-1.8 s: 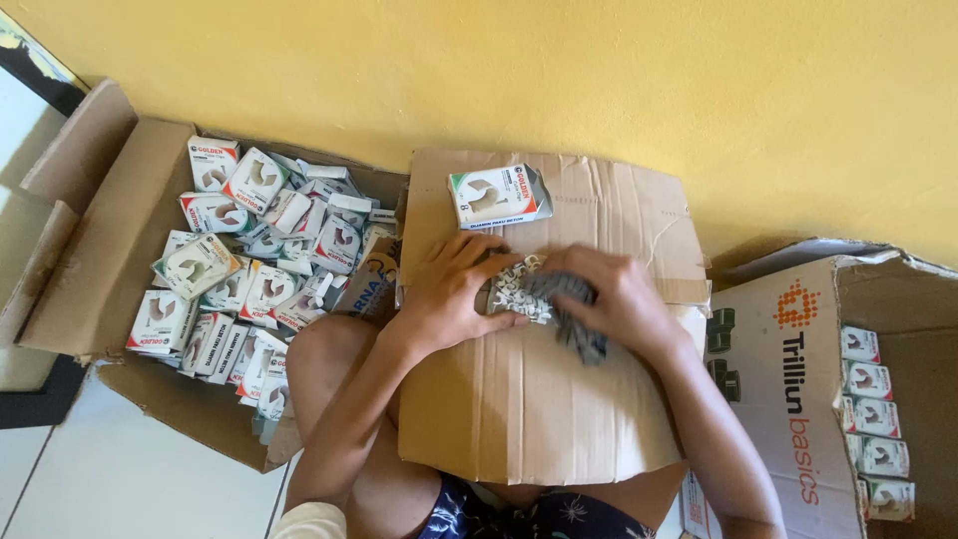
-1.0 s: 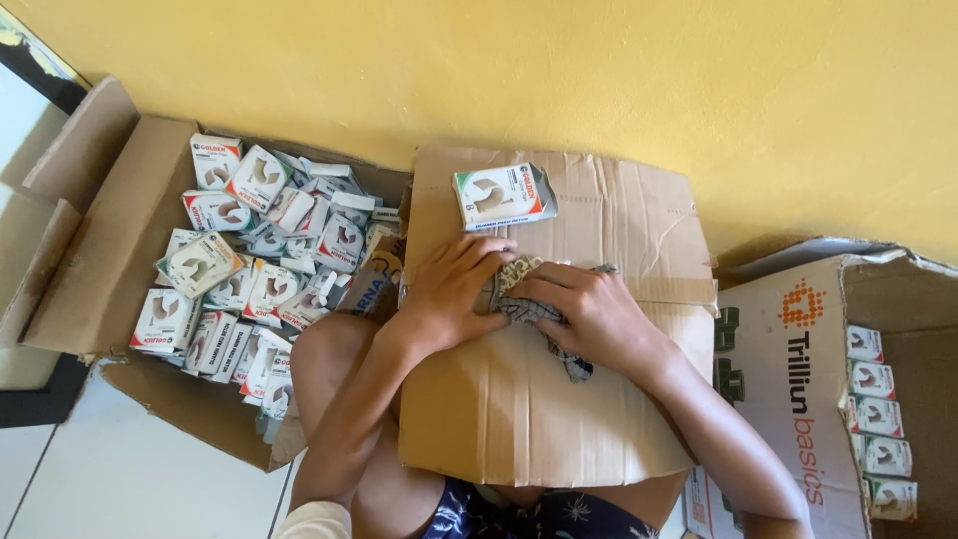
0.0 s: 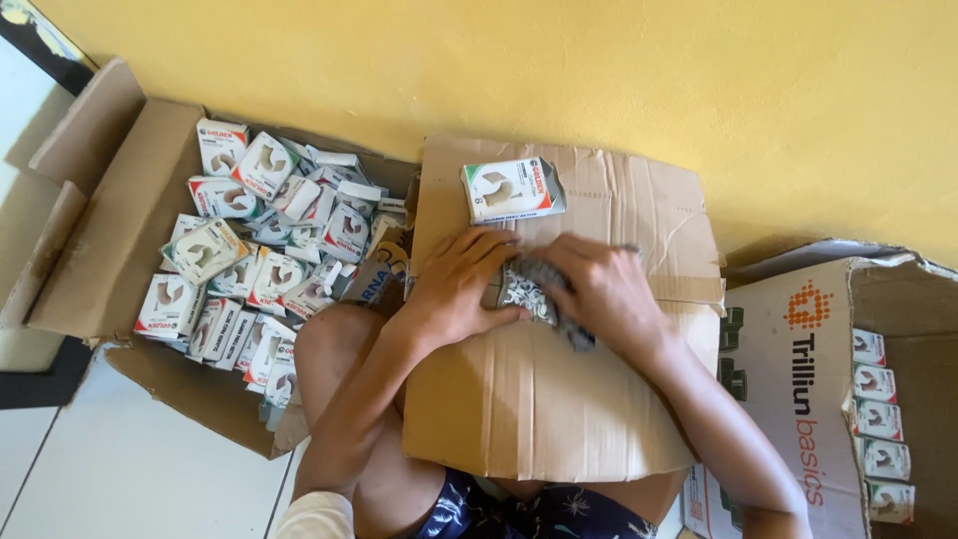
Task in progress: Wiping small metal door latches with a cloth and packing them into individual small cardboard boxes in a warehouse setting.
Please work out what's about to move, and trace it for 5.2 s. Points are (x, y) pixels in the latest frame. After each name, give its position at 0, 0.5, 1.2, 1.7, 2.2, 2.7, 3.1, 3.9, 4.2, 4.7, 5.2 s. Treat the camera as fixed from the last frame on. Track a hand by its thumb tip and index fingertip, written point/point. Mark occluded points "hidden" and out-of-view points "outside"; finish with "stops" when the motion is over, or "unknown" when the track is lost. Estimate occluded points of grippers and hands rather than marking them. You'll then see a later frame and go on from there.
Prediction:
gray checked cloth: (557, 293) (564, 288) (541, 312) (561, 299) (575, 320) (567, 321) (558, 315) (561, 311) (580, 317) (564, 301) (556, 304)
clear bag of small white clips: (525, 293) (529, 288) (511, 277) (523, 293) (527, 290) (522, 291) (517, 294) (523, 294) (535, 299) (534, 307) (530, 305)
right hand: (541, 290)/(537, 265) (551, 269)/(550, 244) (523, 317)/(513, 286) (540, 291)/(535, 258) (564, 317)/(557, 287) (554, 321)/(536, 291) (540, 320)/(531, 290) (544, 311)/(538, 281) (562, 318)/(557, 290) (544, 301)/(539, 271) (544, 298)/(539, 272)

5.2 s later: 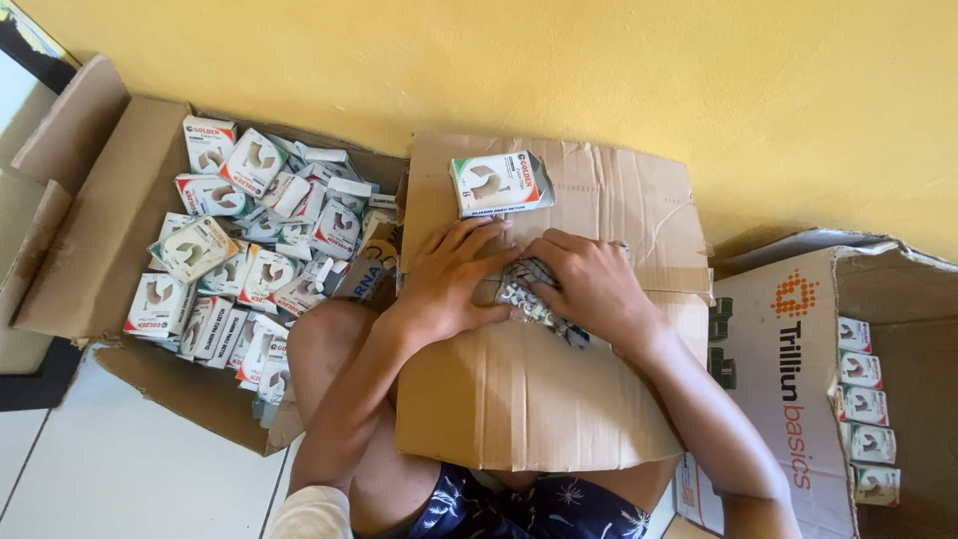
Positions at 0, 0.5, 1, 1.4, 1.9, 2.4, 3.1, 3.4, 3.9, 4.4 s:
gray checked cloth: (548, 293) (552, 301) (575, 308) (582, 328) (602, 305) (594, 336) (598, 315) (604, 308) (591, 334) (583, 328)
clear bag of small white clips: (522, 295) (520, 295) (526, 282) (535, 282) (548, 296) (546, 288) (539, 289) (539, 290) (537, 284) (530, 286)
left hand: (514, 314)/(517, 256) (514, 313)/(518, 254) (515, 314)/(517, 254) (520, 309)/(520, 252) (556, 323)/(566, 272) (539, 328)/(552, 269) (545, 313)/(548, 265) (535, 322)/(544, 261) (527, 322)/(539, 260) (529, 326)/(540, 250)
right hand: (535, 287)/(531, 262) (537, 297)/(529, 269) (556, 307)/(546, 280) (561, 320)/(553, 295) (593, 282)/(589, 260) (581, 323)/(560, 298) (581, 306)/(571, 279) (590, 293)/(580, 267) (569, 322)/(549, 296) (557, 321)/(547, 296)

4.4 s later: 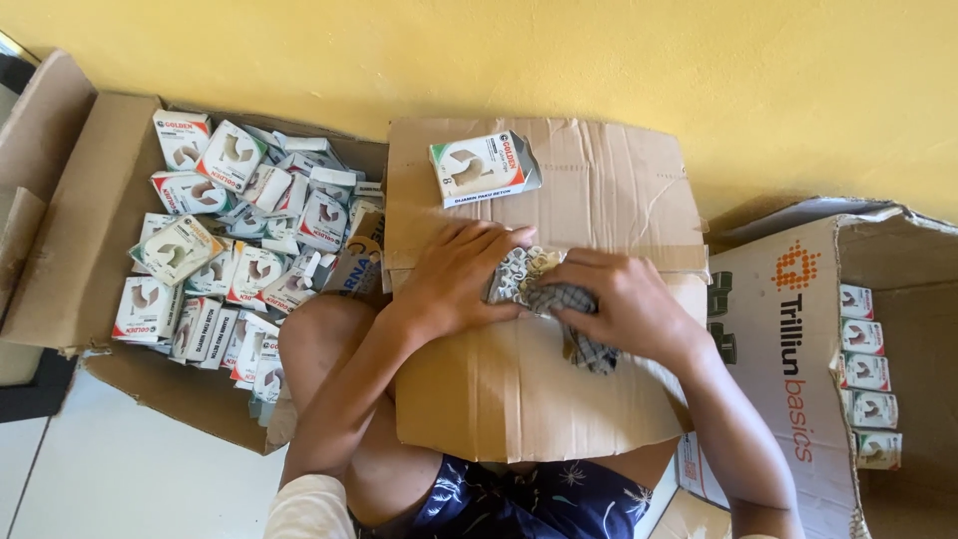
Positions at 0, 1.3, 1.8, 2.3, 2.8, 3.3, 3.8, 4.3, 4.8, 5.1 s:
gray checked cloth: (576, 317) (551, 301) (539, 302) (547, 279) (531, 274) (537, 303) (555, 294) (572, 283) (579, 288) (584, 313)
clear bag of small white clips: (521, 275) (506, 278) (504, 272) (513, 285) (512, 289) (496, 281) (523, 290) (531, 288) stops
left hand: (521, 316)/(529, 237) (519, 317)/(526, 221) (519, 316)/(524, 222) (495, 297)/(499, 247) (497, 304)/(496, 245) (497, 309)/(501, 248) (502, 306)/(507, 256) stops
right hand: (550, 311)/(538, 286) (528, 299)/(525, 271) (523, 306)/(512, 276) (521, 272)/(512, 240) (518, 269)/(515, 244) (515, 300)/(501, 273) (540, 294)/(532, 264) (560, 278)/(557, 253) (575, 288)/(571, 264) (572, 309)/(570, 288)

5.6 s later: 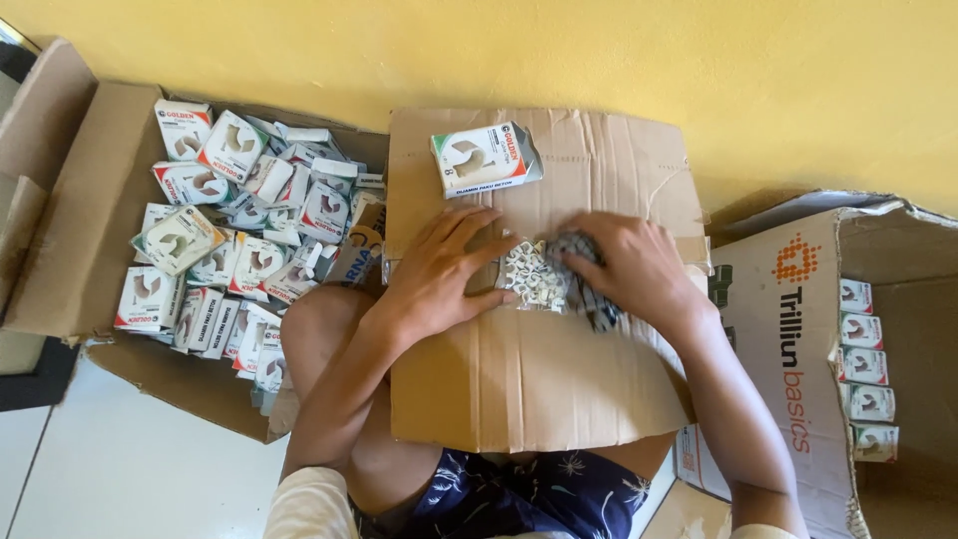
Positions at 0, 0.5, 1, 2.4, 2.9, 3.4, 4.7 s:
gray checked cloth: (584, 274) (564, 264) (544, 286) (567, 310) (583, 286) (586, 268) (547, 270)
clear bag of small white clips: (533, 275) (529, 276) (506, 270) (523, 274) (533, 276) (536, 279) (521, 283)
right hand: (565, 264)/(565, 235) (543, 252)/(542, 231) (520, 285)/(509, 259) (553, 308)/(547, 281) (573, 286)/(571, 258) (571, 259)/(567, 230) (537, 267)/(534, 234)

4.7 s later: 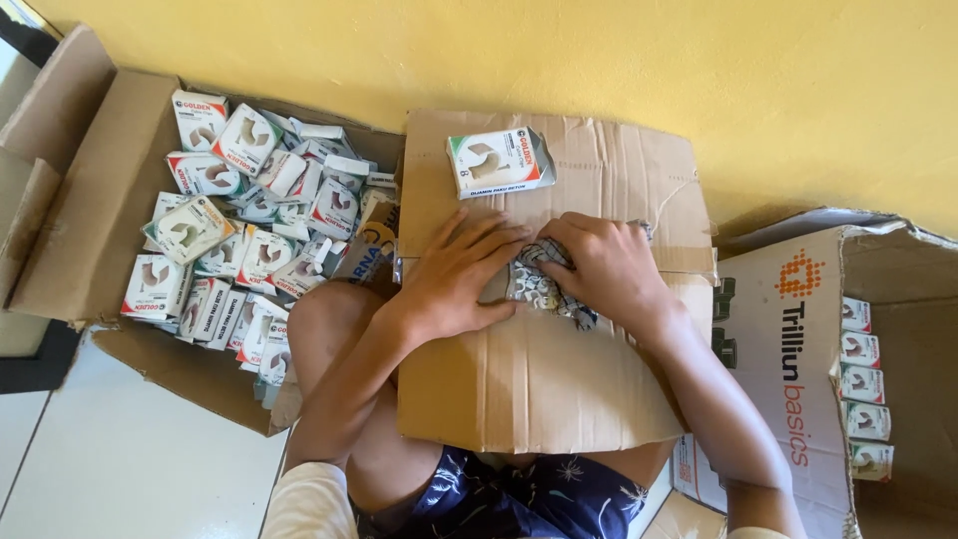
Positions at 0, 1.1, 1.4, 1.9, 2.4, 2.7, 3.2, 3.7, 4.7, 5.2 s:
gray checked cloth: (558, 273) (551, 307) (553, 286) (556, 300) (545, 287) (560, 266) (602, 235) (625, 228) (609, 242) (566, 290)
clear bag of small white clips: (533, 284) (527, 261) (525, 285) (522, 265) (516, 272) (531, 279) (546, 268) (546, 265) (525, 267) (522, 264)
left hand: (516, 308)/(525, 248) (517, 315)/(524, 244) (517, 302)/(525, 240) (515, 307)/(522, 241) (515, 302)/(521, 231) (516, 303)/(521, 232) (517, 303)/(518, 236) (512, 309)/(526, 276) (522, 288)/(534, 250) (516, 299)/(530, 244)
right hand: (548, 270)/(548, 237) (541, 305)/(526, 281) (549, 282)/(539, 250) (547, 299)/(528, 277) (531, 288)/(517, 262) (547, 263)/(540, 237) (596, 227)/(598, 184) (571, 299)/(570, 276) (585, 252)/(610, 211) (561, 293)/(540, 290)

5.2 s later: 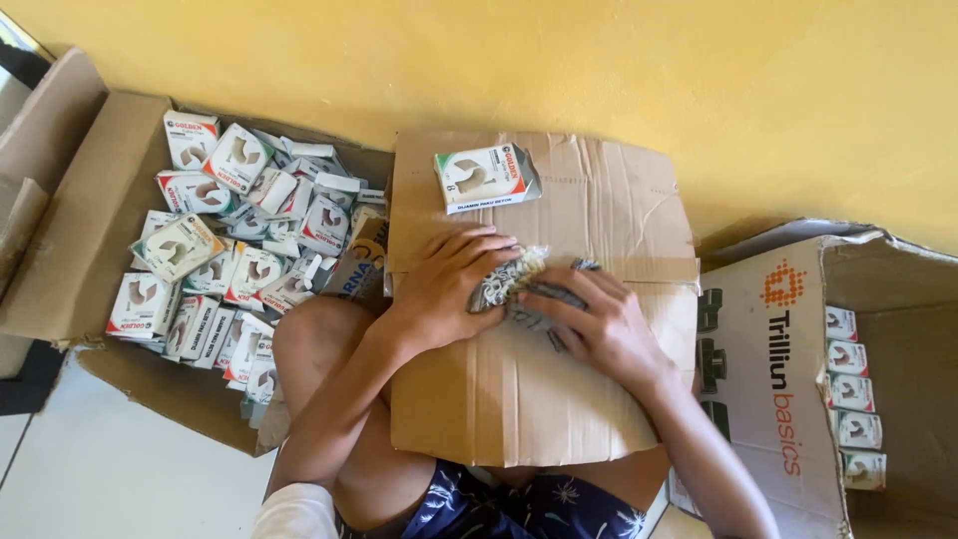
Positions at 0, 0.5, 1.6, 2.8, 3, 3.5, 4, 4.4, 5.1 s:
gray checked cloth: (551, 302) (554, 269) (539, 271) (525, 285) (520, 284) (518, 289) (525, 272) (518, 289) (524, 279)
clear bag of small white clips: (507, 277) (509, 282) (506, 285) (494, 275) (489, 280) (491, 272) (501, 286) (487, 280) (501, 290)
left hand: (502, 312)/(515, 258) (506, 308)/(514, 254) (500, 312)/(501, 253) stops
right hand: (547, 305)/(526, 303) (548, 279)/(525, 271) (529, 268)/(525, 254) (513, 296)/(510, 275) (508, 300)/(508, 276) (509, 297)/(506, 282) (518, 282)/(518, 263) (503, 301)/(505, 278) (511, 291)/(513, 271)

